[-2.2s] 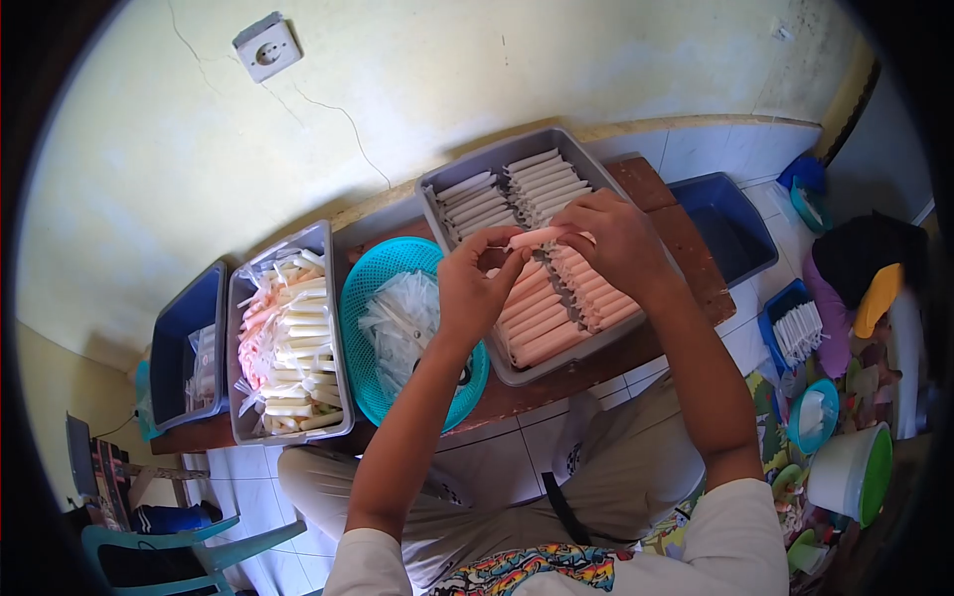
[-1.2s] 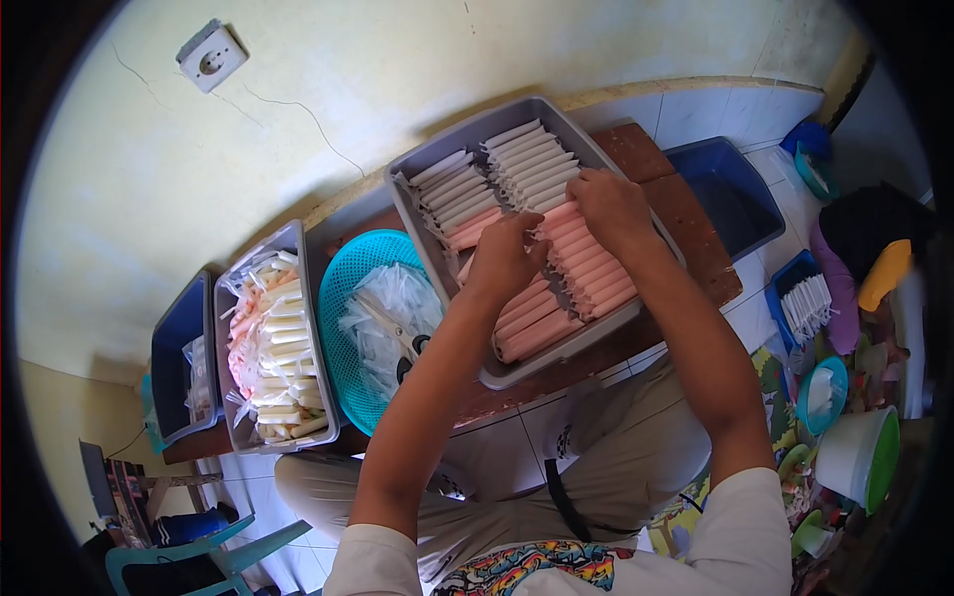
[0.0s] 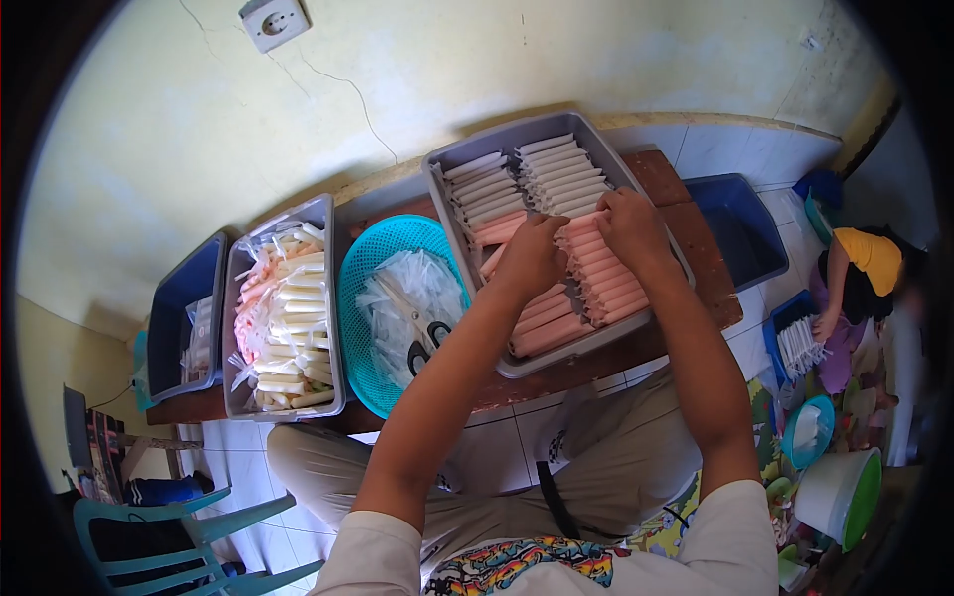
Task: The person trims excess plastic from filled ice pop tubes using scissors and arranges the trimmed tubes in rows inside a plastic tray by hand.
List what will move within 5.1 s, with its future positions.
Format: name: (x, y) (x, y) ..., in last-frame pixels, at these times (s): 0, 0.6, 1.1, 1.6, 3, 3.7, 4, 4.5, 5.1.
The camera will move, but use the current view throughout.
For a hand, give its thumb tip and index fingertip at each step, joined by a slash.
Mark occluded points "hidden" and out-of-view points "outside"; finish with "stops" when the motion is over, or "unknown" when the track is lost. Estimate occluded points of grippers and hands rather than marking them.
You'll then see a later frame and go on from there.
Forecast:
pink ice pop tube: (584, 221) (606, 214) stops
pink ice pop tube: hidden (481, 239) (491, 235) (515, 230) hidden hidden hidden hidden hidden
pink ice pop tube: hidden hidden hidden hidden (508, 224) (455, 248) (414, 259) (384, 289) (371, 306)
left hand: (556, 250)/(566, 219) (452, 262)/(451, 240) (475, 250)/(475, 234) (507, 234)/(503, 225) (510, 224)/(500, 220) (447, 235)/(433, 207) (411, 249)/(402, 230) (394, 290)/(382, 274) (386, 300)/(360, 278)
right hand: (603, 216)/(605, 211) (495, 237)/(496, 212) (513, 218)/(512, 195) (528, 233)/(519, 216) (513, 229)/(517, 218) (453, 244)/(456, 230) (436, 248)/(434, 238) (386, 286)/(381, 267) (381, 280)/(385, 276)

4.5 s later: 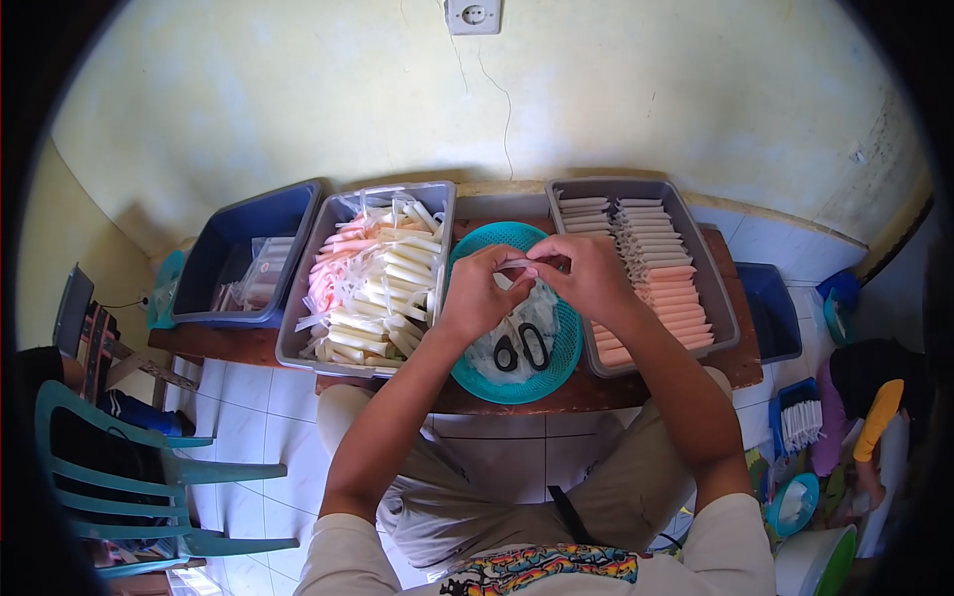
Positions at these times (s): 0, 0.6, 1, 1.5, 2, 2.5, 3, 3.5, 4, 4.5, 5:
pink ice pop tube: (526, 273) (503, 285) (493, 275) (487, 274) (484, 271) (472, 267) (473, 269) (442, 257) (458, 258) (467, 266) (469, 267)
black-handled scissors: (516, 332) (516, 332) (516, 332) (516, 332) (516, 332) (516, 332) (507, 314) (518, 294) (515, 289) (515, 294) (518, 297)
left hand: (532, 277)/(525, 260) (516, 285)/(498, 259) (501, 279)/(507, 256) (487, 284)/(499, 251) (480, 284)/(488, 254) (469, 281)/(473, 252) (470, 284)/(476, 256) (442, 268)/(443, 243) (449, 269)/(454, 246) (459, 276)/(470, 255) (462, 278)/(473, 258)
right hand: (534, 270)/(532, 253) (525, 264)/(523, 264) (533, 244)/(529, 247) (540, 235)/(533, 238) (543, 232)/(536, 232) (510, 313)/(515, 285) (507, 354)/(520, 310) (506, 340)/(521, 282) (507, 350)/(512, 272) stops

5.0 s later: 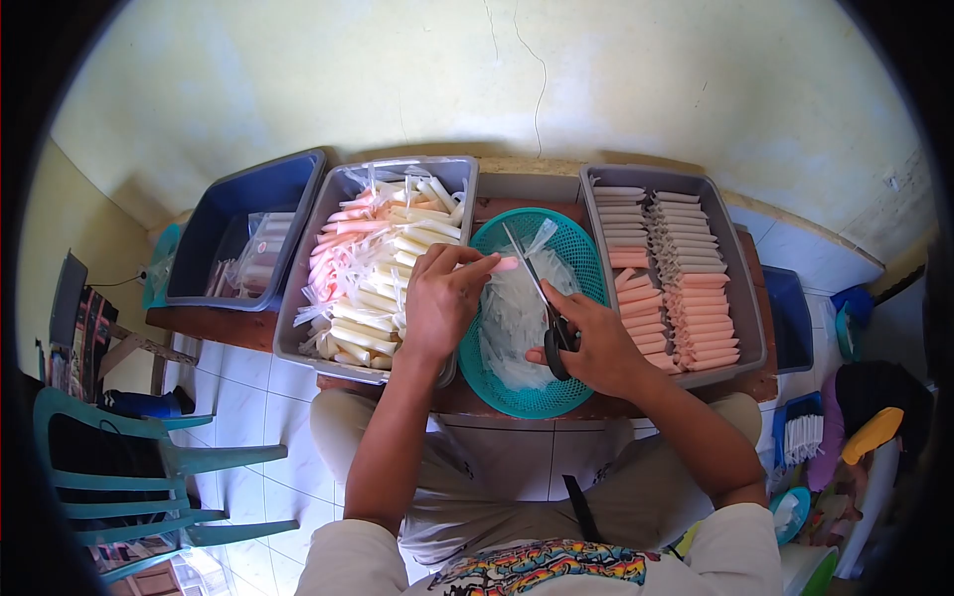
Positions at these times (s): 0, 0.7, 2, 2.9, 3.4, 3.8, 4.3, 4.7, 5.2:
pink ice pop tube: (495, 265) (497, 268) (508, 265) (540, 293) (645, 310) (721, 307) (734, 286) (728, 281) (728, 281)
black-handled scissors: (549, 304) (549, 313) (534, 304) (546, 326) stops
left hand: (485, 277)/(500, 256) (485, 277)/(506, 259) (503, 279)/(503, 246) (538, 294)/(532, 233) (609, 305)/(606, 273) (674, 303)/(677, 282) (689, 295)/(691, 283) (681, 298)/(686, 281) (677, 304)/(683, 288)
right hand: (528, 363)/(544, 282) (529, 358)/(543, 288) (528, 346)/(541, 299) (537, 337)/(538, 298) (623, 320)/(628, 309) (701, 310)/(706, 300) (721, 292)/(720, 288) (725, 285)/(719, 288) (729, 285)/(724, 287)

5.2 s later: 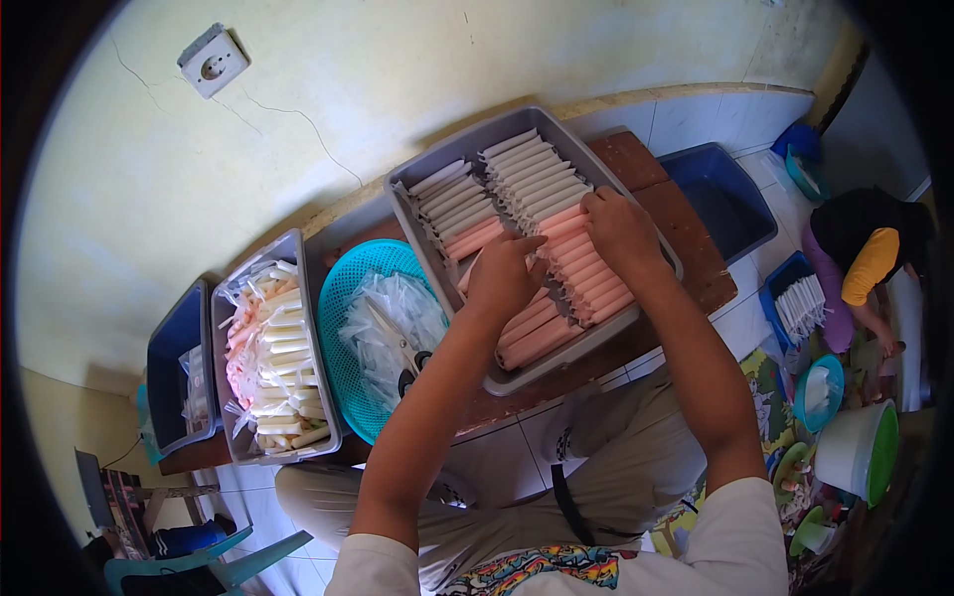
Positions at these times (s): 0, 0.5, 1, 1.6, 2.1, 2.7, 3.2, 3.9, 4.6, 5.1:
pink ice pop tube: (468, 273) (468, 273) (468, 273) (482, 262) (494, 253) (498, 256) (506, 262) (452, 255) (362, 335) (353, 344)
left hand: (541, 263)/(542, 241) (549, 275)/(546, 235) (547, 271)/(540, 232) (494, 263)/(502, 241) (481, 272)/(487, 272) (481, 279)/(484, 262) (495, 288)/(490, 272) (462, 261)/(453, 244) (375, 336)/(363, 310) (364, 359)/(352, 328)
right hand: (596, 209)/(593, 214) (586, 228)/(589, 212) (585, 229)/(588, 214) (550, 258)/(543, 237) (522, 257)/(509, 253) (528, 271)/(523, 272) (523, 280)/(521, 272) (462, 275)/(476, 251) (352, 332)/(344, 311) (366, 309)/(373, 302)

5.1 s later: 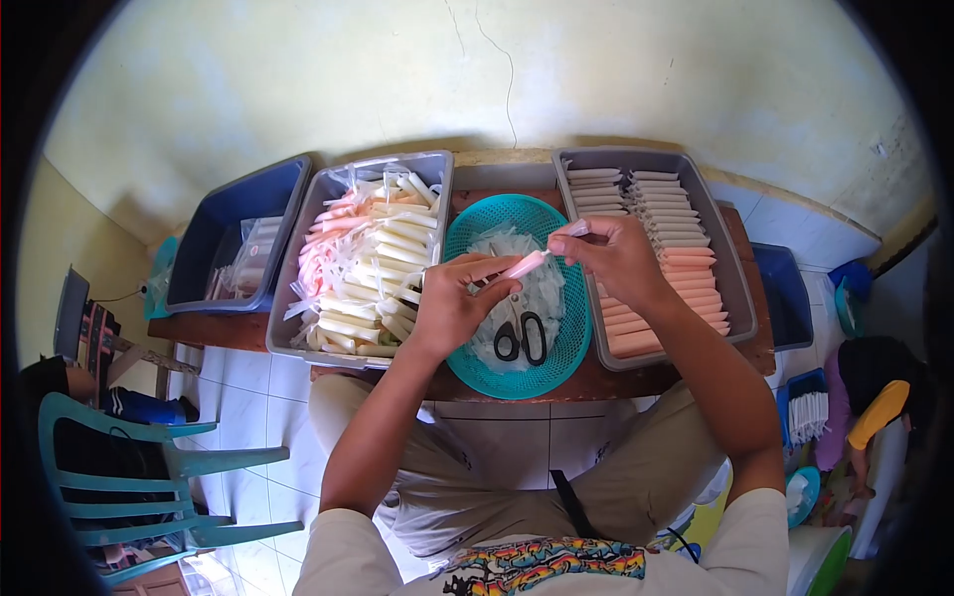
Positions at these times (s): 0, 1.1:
pink ice pop tube: (517, 270) (489, 262)
left hand: (512, 290)/(519, 257) (484, 281)/(484, 250)

